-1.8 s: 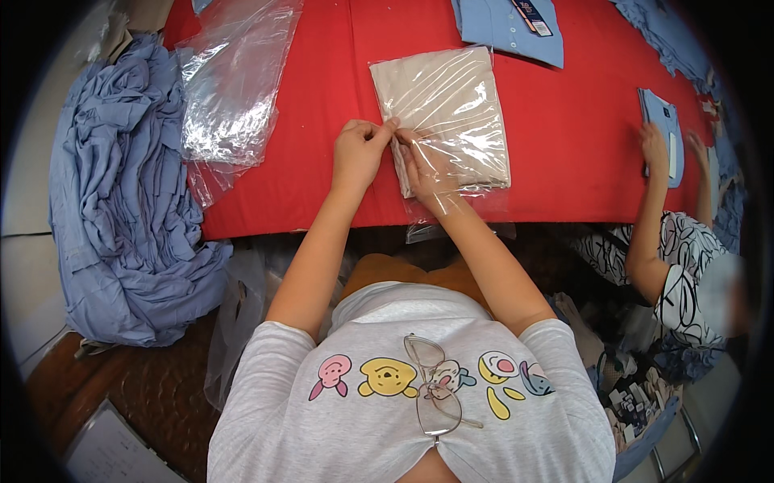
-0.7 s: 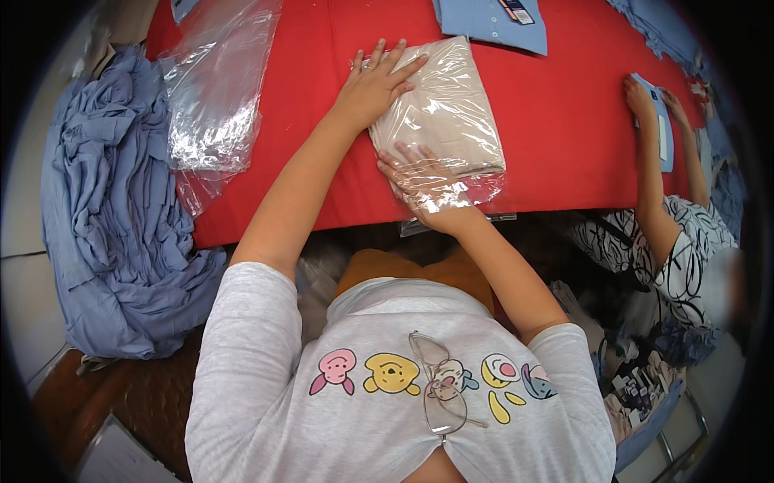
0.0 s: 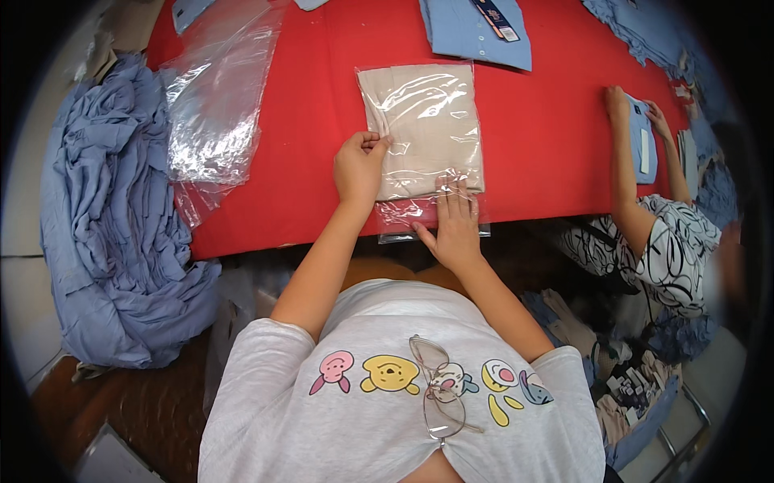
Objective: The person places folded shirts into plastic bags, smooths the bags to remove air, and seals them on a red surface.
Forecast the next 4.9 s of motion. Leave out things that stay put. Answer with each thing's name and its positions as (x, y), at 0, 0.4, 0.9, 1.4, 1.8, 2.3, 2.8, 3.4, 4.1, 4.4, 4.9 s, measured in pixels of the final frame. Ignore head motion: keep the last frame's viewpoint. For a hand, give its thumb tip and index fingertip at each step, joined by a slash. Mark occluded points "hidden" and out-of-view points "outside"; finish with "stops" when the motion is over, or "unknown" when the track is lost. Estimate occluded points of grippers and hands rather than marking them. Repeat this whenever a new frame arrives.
left hand: (386, 138)/(376, 139) (372, 129)/(359, 122) (366, 138)/(362, 139) (360, 131)/(347, 112) (418, 128)/(413, 94) (417, 115)/(419, 88) (458, 179)/(477, 154) (471, 196)/(490, 179) (474, 216)/(492, 180) (472, 199)/(490, 179) (461, 191)/(486, 161)
right hand: (416, 224)/(443, 180) (432, 237)/(439, 214) (389, 147)/(384, 121) (413, 133)/(406, 105) (438, 136)/(451, 104) (414, 104)/(418, 78) (487, 218)/(491, 203) (483, 212)/(484, 204) (483, 219)/(487, 212) (480, 227)/(484, 225) (435, 229)/(440, 213)

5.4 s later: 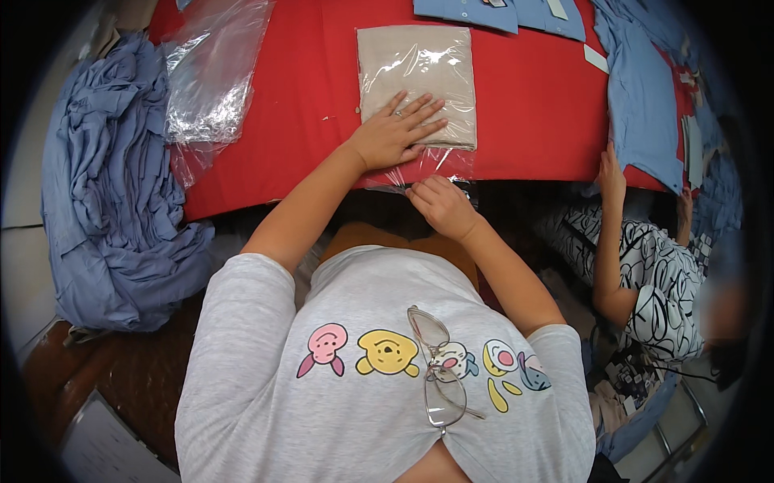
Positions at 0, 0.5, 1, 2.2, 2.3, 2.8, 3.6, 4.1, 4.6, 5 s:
folded beige shirt in clear plastic bag: (417, 89) (418, 91) (419, 103) (421, 117) (421, 115) (420, 106) (419, 101) (419, 101) (370, 105) (381, 111)
left hand: (421, 145)/(448, 120) (423, 146)/(450, 121) (396, 177)/(420, 147) (371, 140)/(376, 139) (371, 132)/(375, 136) (392, 113)/(392, 82) (421, 95)/(424, 63) (377, 119)/(396, 140) (278, 115)/(328, 112) (339, 126)/(345, 121)
right hand: (416, 202)/(414, 195) (384, 207)/(384, 186) (419, 235)/(403, 217) (475, 157)/(464, 158) (475, 149)/(465, 156) (451, 124)/(469, 96) (424, 110)/(430, 71) (444, 57)/(450, 53) (454, 131)/(432, 117) (444, 111)/(437, 107)

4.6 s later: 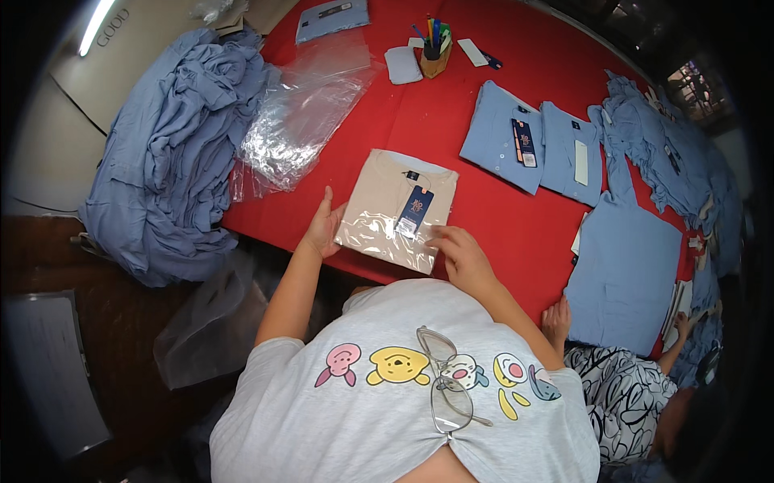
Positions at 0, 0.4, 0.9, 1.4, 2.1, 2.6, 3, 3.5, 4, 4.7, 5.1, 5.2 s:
folded beige shirt in clear plastic bag: (397, 210) (405, 216) (343, 53) (312, 33) stops
folded blue shirt with dark tag: (504, 138) (504, 138) (504, 138) (504, 138) (504, 138) (504, 138) (505, 137) (457, 181) (409, 248) stops
clear plastic bag: hidden hidden hidden (331, 124) (362, 94) (441, 230) (494, 334) (480, 326) (430, 312) (489, 321) (522, 353) (522, 352)
left hand: (330, 188)/(365, 201) (369, 215)/(375, 212) (303, 53)/(308, 51) (349, 73)/(350, 61) (332, 66)/(361, 71) (454, 202)/(464, 222) (465, 137)/(455, 143) (427, 191)/(418, 182) (381, 269)/(373, 246) (473, 296)/(492, 257) (546, 331)/(545, 315) (544, 329)/(542, 313)
right hand: (449, 251)/(435, 236) (450, 232)/(447, 227) (421, 187)/(421, 183) (393, 210)/(390, 211) (398, 120)/(417, 100) (482, 227)/(472, 192) (516, 320)/(515, 314) (493, 335)/(500, 318) (451, 314)/(457, 296) (519, 325)/(535, 292) (565, 376)/(593, 344) (546, 377)/(570, 353)

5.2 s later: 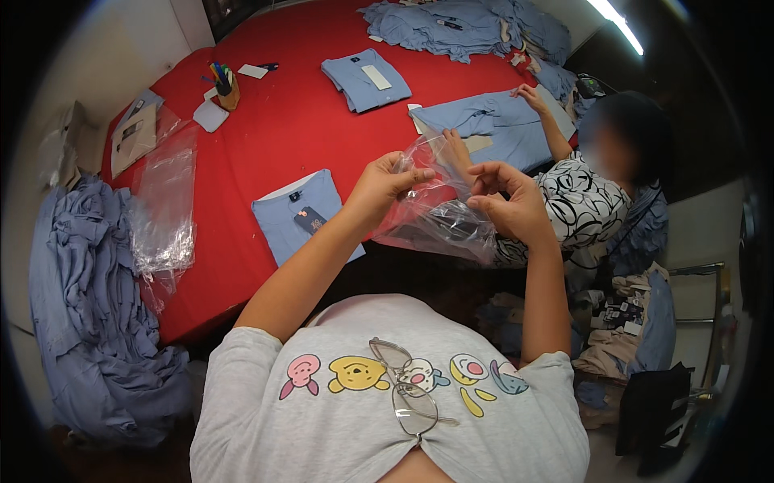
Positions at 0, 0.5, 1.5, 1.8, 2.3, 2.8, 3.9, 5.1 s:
folded blue shirt with dark tag: (305, 220) (305, 220) (307, 230) (309, 231) (307, 235) (307, 235) (313, 229) (288, 205)
clear plastic bag: (435, 203) (387, 253) (318, 289) (332, 285) (332, 281) (332, 282) (322, 260) (283, 202)
left hand: (432, 173)/(422, 169) (371, 245)/(367, 229) (288, 273)/(283, 269) (299, 274)/(294, 269) (294, 276)/(287, 272) (287, 273)/(281, 272) (273, 240)/(268, 237) (228, 167)/(228, 172)
right hand: (469, 200)/(466, 172) (396, 216)/(396, 216) (357, 274)/(354, 269) (376, 266)/(374, 262) (362, 234)/(363, 231) (361, 232)/(359, 228) (342, 204)/(344, 201) (321, 136)/(320, 135)

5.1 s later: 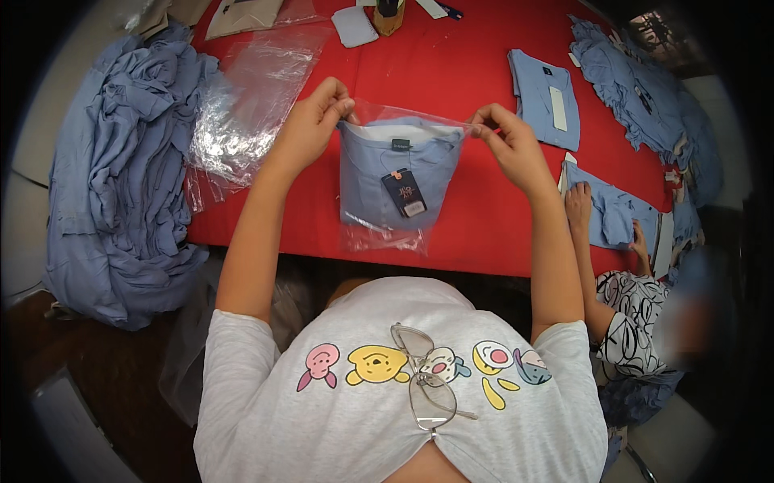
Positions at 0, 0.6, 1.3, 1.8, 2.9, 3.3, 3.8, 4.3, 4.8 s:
folded blue shirt with dark tag: (395, 179) (393, 148) (396, 129) (397, 132) (395, 134) (396, 139) (401, 144) stops
clear plastic bag: (395, 181) (393, 159) (397, 148) (396, 148) (397, 152) (396, 154) (401, 159) (396, 162) (396, 169)
left hand: (348, 105)/(345, 110) (357, 222)/(362, 200) (401, 180)/(413, 164) (401, 123)/(407, 97) (403, 199)/(421, 169) (427, 195)/(446, 179) (424, 204)/(444, 187) (398, 199)/(418, 174) unknown
right hand: (477, 131)/(476, 129) (411, 258)/(409, 247) (389, 249)/(379, 228) (407, 129)/(414, 101) (443, 203)/(446, 191) (439, 223)/(441, 220) (425, 258)/(429, 248) (376, 237)/(377, 231) (379, 253)/(378, 244)

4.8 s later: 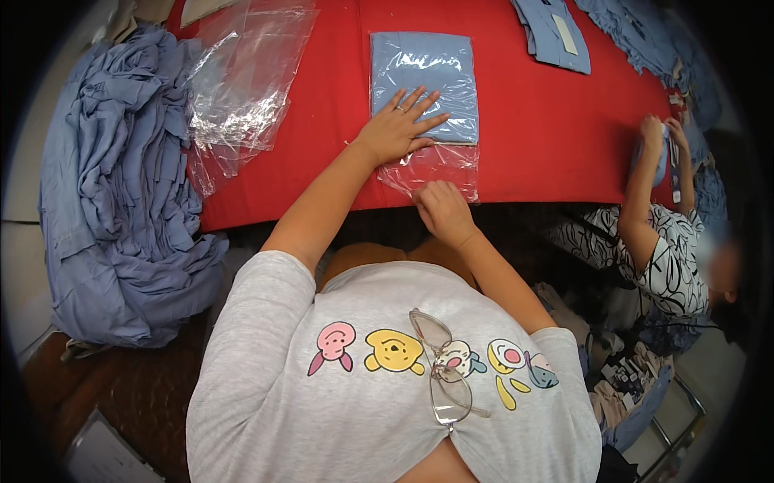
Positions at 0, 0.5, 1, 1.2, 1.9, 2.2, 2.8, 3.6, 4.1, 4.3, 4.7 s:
folded blue shirt with dark tag: (424, 89) (425, 91) (421, 110) (421, 110) (422, 129) (421, 129) (418, 129) (413, 126) (418, 125) (413, 132) (370, 117)
clear plastic bag: (424, 111) (426, 112) (424, 128) (425, 132) (422, 150) (423, 142) (419, 131) (415, 124) (420, 123) (412, 131) (366, 115)
right hand: (419, 203)/(417, 193) (393, 210)/(390, 203) (415, 240)/(402, 225) (445, 224)/(438, 210) (467, 212)/(452, 187) (472, 191)/(463, 178) (467, 144)/(470, 158) (416, 133)/(422, 92) (459, 100)/(475, 80) (445, 94)/(452, 88) (383, 75)/(383, 64)

